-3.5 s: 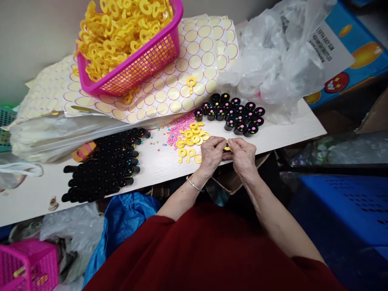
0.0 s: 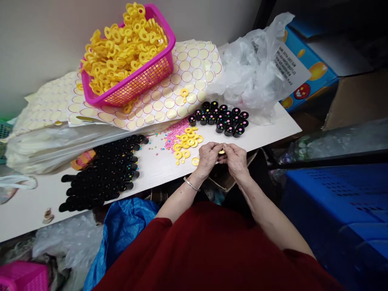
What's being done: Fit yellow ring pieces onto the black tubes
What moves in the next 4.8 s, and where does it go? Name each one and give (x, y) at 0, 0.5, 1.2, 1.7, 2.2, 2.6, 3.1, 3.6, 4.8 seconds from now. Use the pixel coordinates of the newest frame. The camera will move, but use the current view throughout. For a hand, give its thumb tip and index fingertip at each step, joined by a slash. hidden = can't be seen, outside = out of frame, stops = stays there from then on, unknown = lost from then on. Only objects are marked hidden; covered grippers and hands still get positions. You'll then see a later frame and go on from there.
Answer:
yellow ring piece: (221, 152) (220, 149) (235, 168) (233, 177) (226, 178) hidden hidden hidden hidden
yellow ring piece: (196, 162) (196, 162) (196, 162) (196, 162) (196, 162) (200, 158) (240, 158) (235, 149) (216, 148)
black tube: (220, 129) (220, 129) (220, 129) (220, 129) (220, 129) (220, 129) (220, 129) (219, 127) (215, 151)
left hand: (222, 143)/(223, 148) (227, 153)/(223, 148) (236, 171)/(235, 169) (234, 180)/(233, 177) (222, 175)/(227, 176) (197, 159)/(199, 161) (234, 145)/(228, 140) (223, 130)/(221, 125) (213, 148)/(218, 145)
right hand: (222, 143)/(221, 147) (221, 142)/(221, 148) (234, 171)/(229, 159) (230, 182)/(226, 166) (221, 180)/(219, 169) (223, 175)/(222, 173) (242, 154)/(243, 156) (238, 145)/(237, 142) (216, 149)/(218, 149)

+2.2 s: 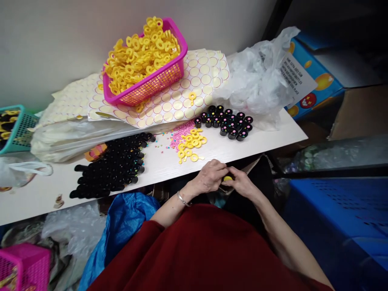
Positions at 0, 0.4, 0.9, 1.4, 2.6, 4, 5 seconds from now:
yellow ring piece: (195, 158) (203, 157) (242, 158) (238, 151) (218, 148) (220, 150) (239, 170)
black tube: (224, 131) (224, 131) (224, 131) (224, 130) (218, 151) (221, 155) hidden
left hand: (223, 175)/(228, 177) (200, 159)/(202, 160) (236, 147)/(231, 143) (226, 133)/(225, 128) (216, 149)/(221, 147) (223, 143)/(223, 149) (232, 172)/(236, 173)
right hand: (222, 181)/(220, 171) (225, 177)/(224, 175) (243, 155)/(244, 158) (240, 148)/(239, 145) (219, 150)/(220, 150) (222, 142)/(222, 149) (231, 173)/(228, 162)

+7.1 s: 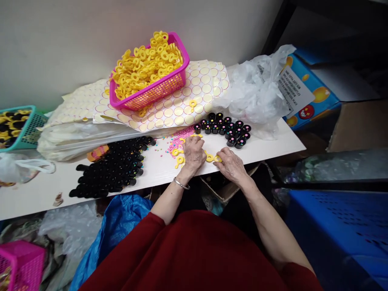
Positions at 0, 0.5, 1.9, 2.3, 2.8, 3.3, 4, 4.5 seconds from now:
yellow ring piece: (218, 159) (233, 157) (220, 151) (220, 154) (221, 153) (219, 154) (228, 170) (230, 181)
black tube: (231, 141) (231, 141) (219, 156) (219, 158) (221, 158) (219, 158) hidden hidden
left hand: (199, 148)/(205, 145) (208, 148)/(211, 148) (213, 150)/(216, 151) (220, 149)/(222, 152) (220, 148)/(223, 151) (219, 148)/(220, 151) (233, 180)/(234, 167) (234, 191)/(234, 182)
right hand: (216, 162)/(216, 158) (229, 157)/(230, 154) (217, 153)/(218, 152) (220, 149)/(219, 150) (221, 144)/(221, 152) (218, 145)/(221, 151) (234, 160)/(229, 163) (226, 182)/(227, 170)

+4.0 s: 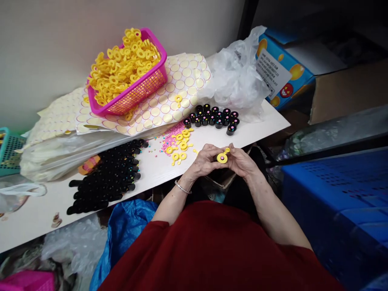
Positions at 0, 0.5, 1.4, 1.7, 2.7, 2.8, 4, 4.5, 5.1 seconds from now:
yellow ring piece: (222, 158) (226, 168) hidden hidden hidden hidden hidden hidden hidden
yellow ring piece: (201, 152) (201, 152) (201, 152) (201, 153) (210, 142) (212, 135) (212, 133) (213, 134) (226, 162)
black tube: (231, 129) (231, 129) (231, 129) (230, 130) (211, 138) (211, 138) (214, 140) (215, 139) hidden
left hand: (228, 166)/(228, 154) (232, 176)/(231, 169) (200, 153)/(203, 154) (195, 155)/(201, 153) (198, 145)/(199, 143) (202, 138)/(203, 137) (217, 127)/(213, 134) (221, 136)/(209, 130) (228, 169)/(224, 143)
right hand: (227, 147)/(223, 151) (223, 170)/(222, 159) (220, 165)/(223, 168) (225, 131)/(231, 127) (210, 144)/(213, 139) (213, 138)/(216, 133) (215, 128)/(217, 134) (216, 127)/(218, 133) (222, 144)/(222, 152)

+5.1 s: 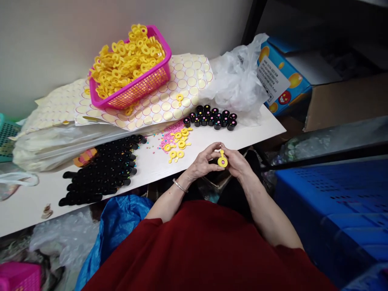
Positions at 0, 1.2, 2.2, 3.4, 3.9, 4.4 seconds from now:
yellow ring piece: (222, 162) (218, 174) hidden hidden hidden hidden
yellow ring piece: hidden hidden hidden (195, 147) (207, 138) (207, 140)
black tube: (232, 124) (232, 124) (232, 124) (232, 124) (232, 124) (208, 143)
left hand: (224, 169)/(221, 144) (219, 182)/(226, 161) (191, 149)/(194, 150) (197, 149)/(195, 138) (197, 141)/(198, 137) (208, 134)/(210, 139)
right hand: (220, 144)/(219, 153) (214, 177)/(209, 165) (224, 149)/(226, 153) (201, 146)/(199, 147) (210, 138)/(212, 138) (208, 132)/(209, 137)

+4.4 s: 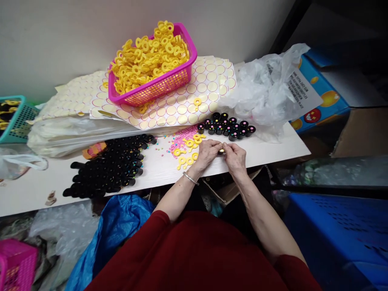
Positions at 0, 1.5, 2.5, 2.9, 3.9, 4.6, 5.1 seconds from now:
yellow ring piece: (221, 150) (234, 170) (232, 186) hidden hidden hidden hidden
yellow ring piece: hidden (197, 154) (197, 154) (200, 155) (207, 158) (218, 160) (212, 166)
black tube: (212, 130) (212, 130) (212, 130) (212, 130) (209, 139) (210, 158) (211, 156)
left hand: (223, 144)/(224, 149) (238, 176)/(238, 173) (232, 189)/(234, 189) (205, 142)/(207, 142) (208, 142)/(211, 137) (212, 151)/(211, 153) (214, 161)/(211, 159)
right hand: (224, 143)/(223, 148) (232, 173)/(229, 159) (226, 187)/(224, 176) (222, 183)/(221, 180) (213, 159)/(212, 162) (227, 167)/(222, 165) (212, 166)/(211, 161)

